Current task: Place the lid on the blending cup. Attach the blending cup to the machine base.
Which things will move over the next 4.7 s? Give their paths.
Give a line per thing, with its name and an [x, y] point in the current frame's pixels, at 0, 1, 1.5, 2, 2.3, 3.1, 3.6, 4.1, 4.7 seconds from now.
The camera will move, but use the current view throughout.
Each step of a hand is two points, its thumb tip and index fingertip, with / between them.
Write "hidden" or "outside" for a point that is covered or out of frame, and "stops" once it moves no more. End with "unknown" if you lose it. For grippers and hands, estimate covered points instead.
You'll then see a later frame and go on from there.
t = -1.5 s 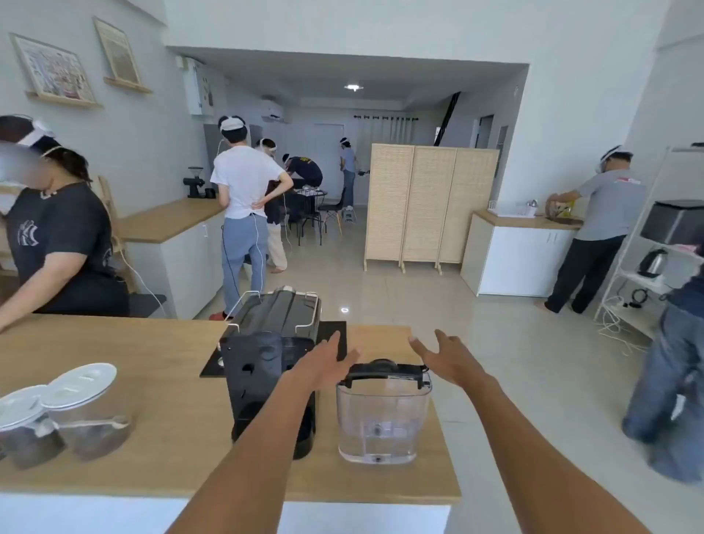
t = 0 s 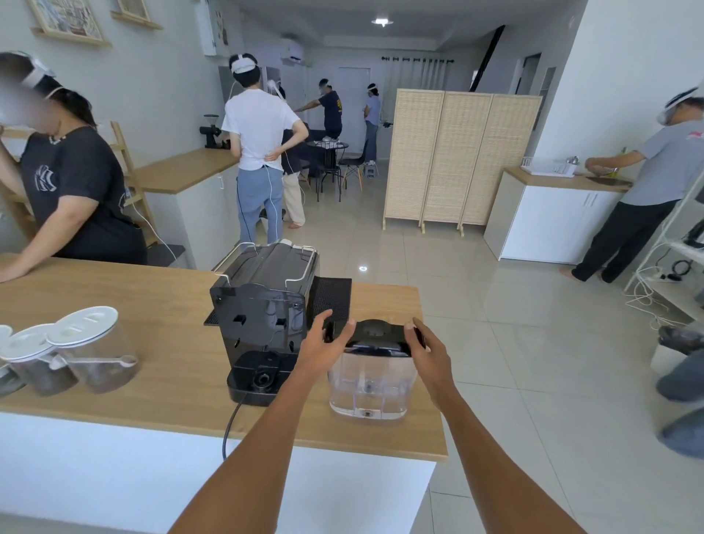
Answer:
clear plastic tank (blending cup): [372, 383] [373, 383] [362, 371] [286, 351] [250, 344] [249, 350] [248, 350] [267, 355] [267, 355]
black plastic lid: [372, 336] [375, 338] [366, 325] [295, 297] [264, 296] [269, 309] [269, 309] [278, 310] [278, 310]
left hand: [357, 320]/[334, 311] [357, 374]/[339, 317] [341, 363]/[320, 306] [264, 333]/[242, 276] [228, 326]/[210, 273] [227, 328]/[210, 290] [226, 333]/[206, 290] [213, 399]/[200, 360] [206, 423]/[205, 401]
right hand: [407, 326]/[411, 318] [386, 375]/[419, 327] [380, 360]/[411, 313] [303, 334]/[337, 284] [264, 327]/[299, 278] [258, 330]/[298, 295] [255, 333]/[295, 294] [276, 395]/[320, 372] [281, 427]/[324, 407]

